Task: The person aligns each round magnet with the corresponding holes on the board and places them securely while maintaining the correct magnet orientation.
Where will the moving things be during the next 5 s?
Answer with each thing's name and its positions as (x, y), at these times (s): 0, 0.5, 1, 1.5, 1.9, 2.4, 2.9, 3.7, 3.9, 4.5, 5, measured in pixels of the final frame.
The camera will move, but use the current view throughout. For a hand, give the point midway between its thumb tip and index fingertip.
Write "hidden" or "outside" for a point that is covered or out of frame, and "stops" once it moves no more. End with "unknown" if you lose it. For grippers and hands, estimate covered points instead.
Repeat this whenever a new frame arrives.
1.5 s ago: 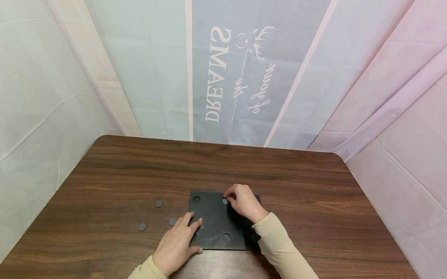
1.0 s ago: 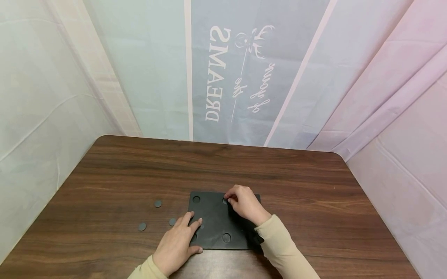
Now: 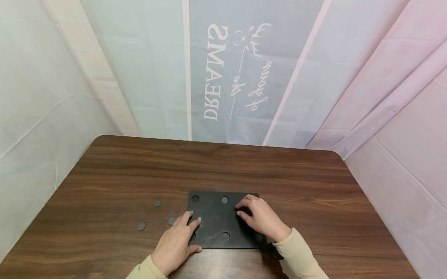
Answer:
right hand: (240, 214) (246, 218) (249, 221) (254, 227) (258, 233) (258, 237) stops

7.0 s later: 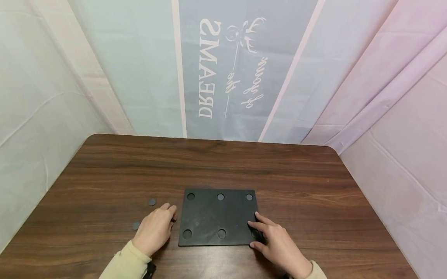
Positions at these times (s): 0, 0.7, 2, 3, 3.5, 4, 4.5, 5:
left hand: (175, 225) (180, 211) (192, 200) (194, 199) (195, 199) (194, 201) (196, 203) (191, 202)

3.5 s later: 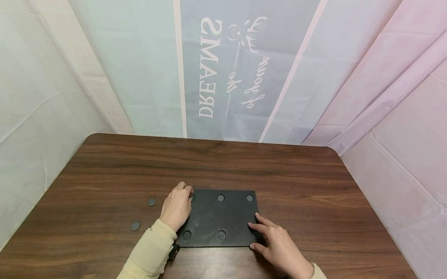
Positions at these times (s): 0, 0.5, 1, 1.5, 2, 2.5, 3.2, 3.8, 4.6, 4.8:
left hand: (195, 199) (194, 201) (196, 203) (191, 202) (177, 205) (169, 207) (163, 205) (155, 207) stops

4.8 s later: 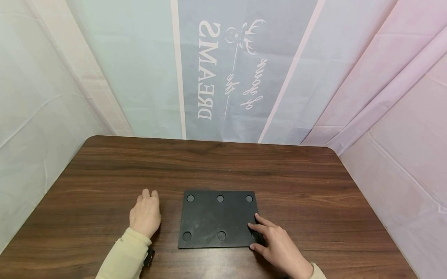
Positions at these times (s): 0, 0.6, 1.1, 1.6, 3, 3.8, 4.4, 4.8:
left hand: (155, 208) (158, 207) (171, 207) (177, 208) (186, 234) (189, 239) (192, 241) (192, 241)

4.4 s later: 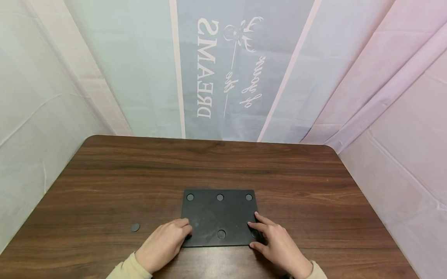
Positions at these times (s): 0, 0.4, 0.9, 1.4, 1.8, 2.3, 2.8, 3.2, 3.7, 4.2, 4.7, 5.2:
left hand: (191, 238) (191, 239) (191, 239) (191, 241) (190, 241) (189, 241) (189, 237) (178, 229) (169, 225) (153, 225) (146, 227) (140, 231)

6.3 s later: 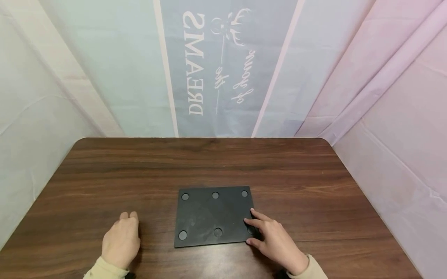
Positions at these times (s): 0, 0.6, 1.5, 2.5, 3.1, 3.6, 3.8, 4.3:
left hand: (131, 233) (131, 230) (144, 222) (168, 220) (186, 221) (196, 225) (200, 226) (205, 229)

